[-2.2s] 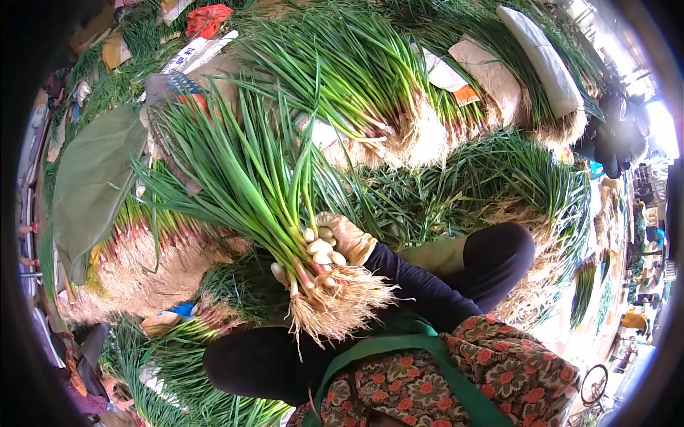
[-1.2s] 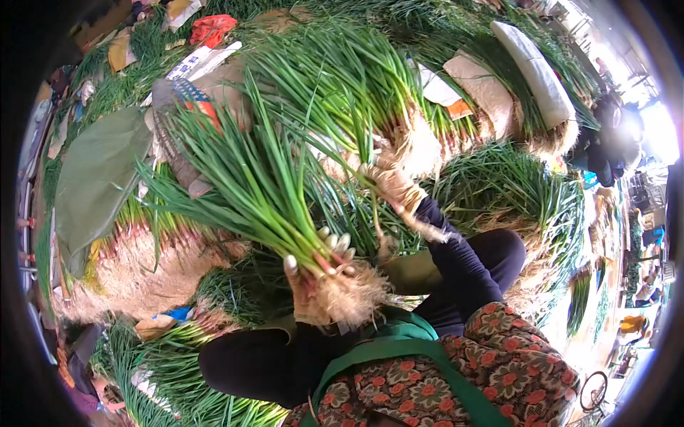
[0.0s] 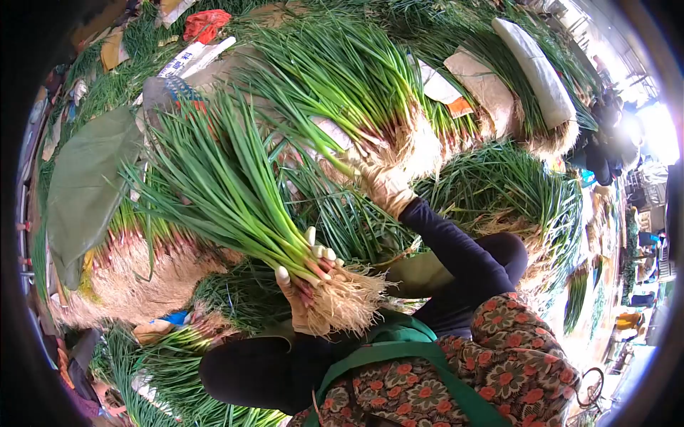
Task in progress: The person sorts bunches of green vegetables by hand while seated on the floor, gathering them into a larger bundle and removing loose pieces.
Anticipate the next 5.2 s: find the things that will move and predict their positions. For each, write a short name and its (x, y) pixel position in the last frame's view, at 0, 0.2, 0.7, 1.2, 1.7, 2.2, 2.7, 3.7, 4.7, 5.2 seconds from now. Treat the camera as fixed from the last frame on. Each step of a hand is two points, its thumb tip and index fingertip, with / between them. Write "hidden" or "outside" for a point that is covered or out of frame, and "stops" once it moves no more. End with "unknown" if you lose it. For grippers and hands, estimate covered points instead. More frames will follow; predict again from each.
large bundle of green garlic stalks: (265, 233) (268, 233) (264, 229) (269, 225) (272, 227) (278, 222) (271, 229) (269, 225) stops
left hand: (277, 271)/(312, 233) (276, 271)/(311, 233) (289, 262)/(321, 237) (307, 258)/(326, 243) (284, 267)/(306, 234) (295, 257)/(329, 239) (273, 278)/(311, 245) (290, 264)/(324, 237) (299, 258)/(326, 242) (293, 265)/(327, 244)
right hand: (361, 179)/(352, 160) (362, 246)/(341, 233) (330, 183)/(335, 176) (332, 231)/(332, 233) (359, 204)/(356, 196) (364, 267)/(361, 261) (326, 241)/(325, 239) (315, 208)/(314, 218) (343, 214)/(337, 209) (320, 220)/(316, 215)

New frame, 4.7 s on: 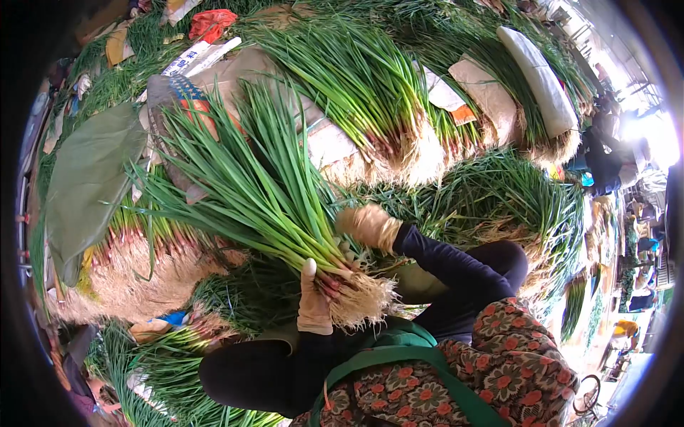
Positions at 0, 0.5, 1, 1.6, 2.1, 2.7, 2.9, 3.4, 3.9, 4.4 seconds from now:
thin green garlic stalk: hidden hidden hidden (340, 131) (346, 150) (352, 155) (356, 153) (344, 187) (571, 220) hidden
green garlic stalk: hidden hidden hidden (336, 127) (341, 144) (351, 141) stops
left hand: (304, 262)/(331, 247) (298, 269)/(332, 249) (310, 266)/(334, 257) (290, 266)/(323, 235) (275, 281)/(319, 239) (292, 271)/(318, 239) (291, 271)/(331, 242) (290, 277)/(328, 241) (278, 286)/(320, 239) (288, 273)/(322, 242)
right hand: (347, 219)/(340, 214) (324, 225)/(320, 220) (340, 227)/(330, 221) (356, 167)/(359, 155) (374, 168)/(370, 173) (372, 200)/(366, 197) (372, 190)/(378, 177) (345, 216)/(339, 210) (562, 236)/(570, 232) (366, 182)/(365, 176)

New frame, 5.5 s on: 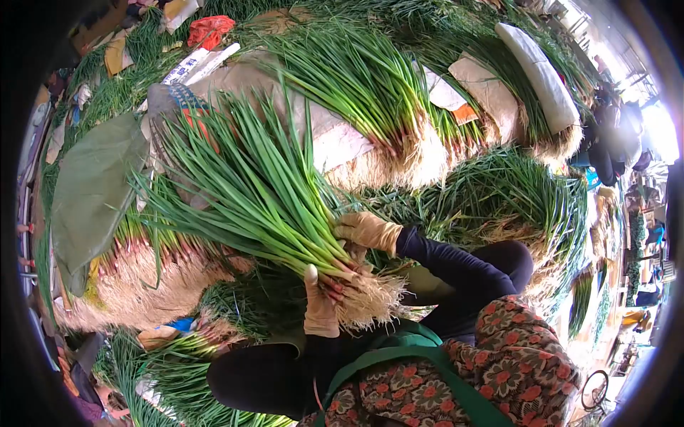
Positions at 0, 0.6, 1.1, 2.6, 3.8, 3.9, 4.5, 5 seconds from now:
large bundle of green garlic stalks: (280, 226) (278, 235) (283, 237) (273, 225) (263, 229) (261, 228) (265, 224) (268, 231)
green garlic stalk: hidden hidden hidden hidden (351, 119) (337, 127) (327, 137) (327, 137)
left hand: (305, 270)/(330, 254) (302, 281)/(331, 253) (295, 283)/(321, 250) (296, 272)/(328, 243) (290, 284)/(326, 247) (290, 282)/(325, 247) (293, 278)/(321, 255) (294, 287)/(325, 256)
right hand: (339, 228)/(335, 217) (333, 223)/(326, 221) (357, 260)/(352, 257) (356, 193)/(357, 191) (364, 157)/(371, 146) (355, 173)/(358, 161) (361, 262)/(349, 261) (325, 220)/(318, 235)

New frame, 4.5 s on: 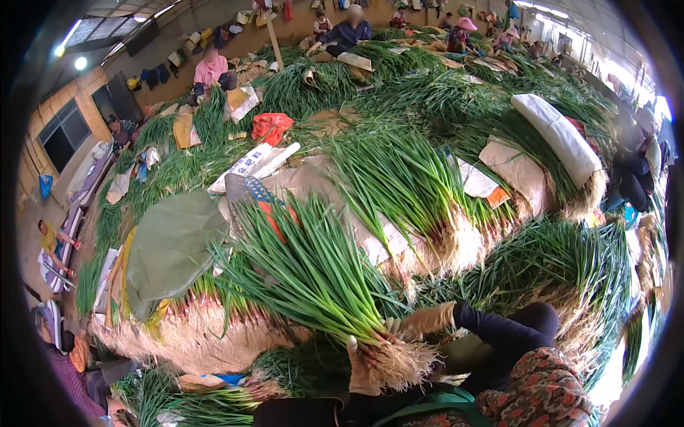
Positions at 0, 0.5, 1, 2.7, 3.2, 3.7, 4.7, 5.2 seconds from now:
thin green garlic stalk: hidden hidden hidden (405, 224) (394, 245) (395, 244) hidden hidden
green garlic stalk: hidden hidden hidden hidden hidden hidden (425, 231) (373, 261)
left hand: (348, 340)/(372, 326) (349, 344)/(375, 325) (346, 341)/(372, 316) (331, 343)/(361, 308) (338, 341)/(372, 310) (342, 340)/(374, 311) (349, 334)/(372, 317) (352, 332)/(379, 320)
right hand: (405, 332)/(395, 332) (377, 298)/(371, 309) (377, 329)/(377, 328) (430, 257)/(433, 250) (424, 279)/(416, 271) (405, 270)/(401, 267) (439, 270)/(435, 258) (386, 296)/(382, 298)

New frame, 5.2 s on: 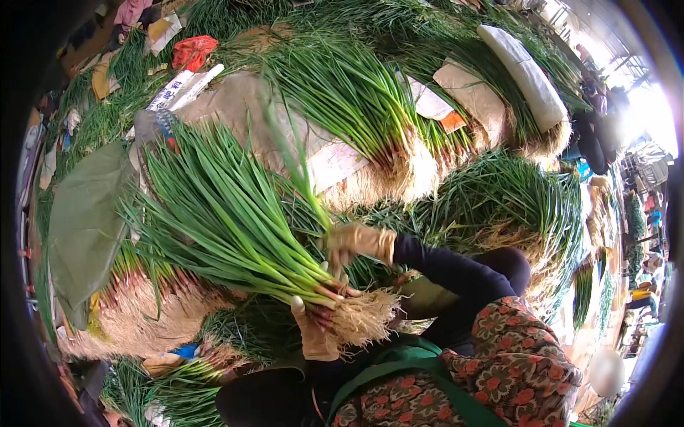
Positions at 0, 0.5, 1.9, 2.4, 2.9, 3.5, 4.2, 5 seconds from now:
large bundle of green garlic stalks: (262, 254) (266, 257) (271, 276) (275, 260) (272, 266) (276, 262) (299, 274) (276, 309)
green garlic stalk: hidden hidden (338, 168) (318, 203) (316, 206) (303, 225) hidden hidden
thin green garlic stalk: hidden hidden (350, 158) (358, 175) (358, 175) (358, 175) (583, 225) hidden
left hand: (295, 299)/(326, 275) (298, 302)/(324, 287) (277, 324)/(316, 280) (290, 306)/(306, 271) (277, 312)/(301, 276) (282, 311)/(321, 265) (304, 330)/(325, 291) (298, 351)/(317, 330)
right hand: (330, 242)/(325, 242) (331, 250)/(332, 247) (352, 198)/(350, 193) (352, 280)/(343, 270) (336, 244)/(334, 235) (358, 222)/(359, 215) (566, 253)/(569, 246) (333, 261)/(325, 252)

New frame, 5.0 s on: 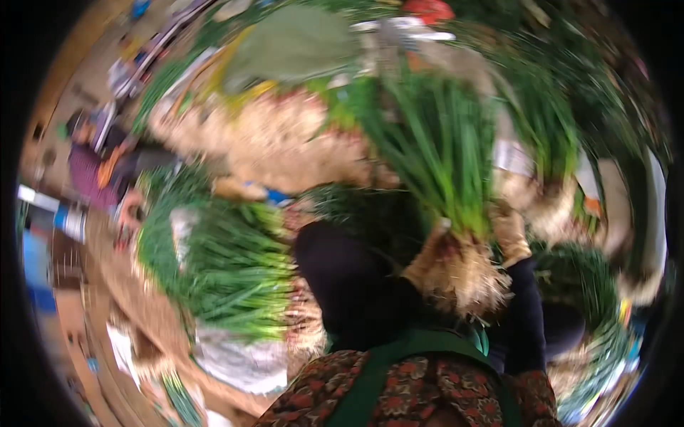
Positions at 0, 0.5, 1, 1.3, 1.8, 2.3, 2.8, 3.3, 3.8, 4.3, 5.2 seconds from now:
large bundle of green garlic stalks: (451, 192) (427, 199) (467, 183) (513, 165) (504, 131) (445, 169) (450, 177) (456, 184) (457, 187) (457, 197) (461, 198)
left hand: (438, 235)/(457, 235) (423, 233)/(444, 238) (476, 201)/(496, 219) (528, 170)/(540, 180) (468, 130)/(496, 133) (417, 179)/(420, 186) (426, 193)/(434, 202) (433, 196)/(446, 201) (433, 206)/(452, 211) (436, 208)/(460, 209) (441, 207)/(473, 203)
right hand: (492, 206)/(488, 198) (297, 151)/(294, 128) (554, 228)/(547, 186) (572, 232)/(563, 210) (576, 283)/(558, 291) (459, 200)/(475, 171) (457, 203)/(466, 190) (458, 228)/(458, 223) (434, 222)/(440, 196) (475, 261)/(471, 253) (480, 245)/(483, 244)

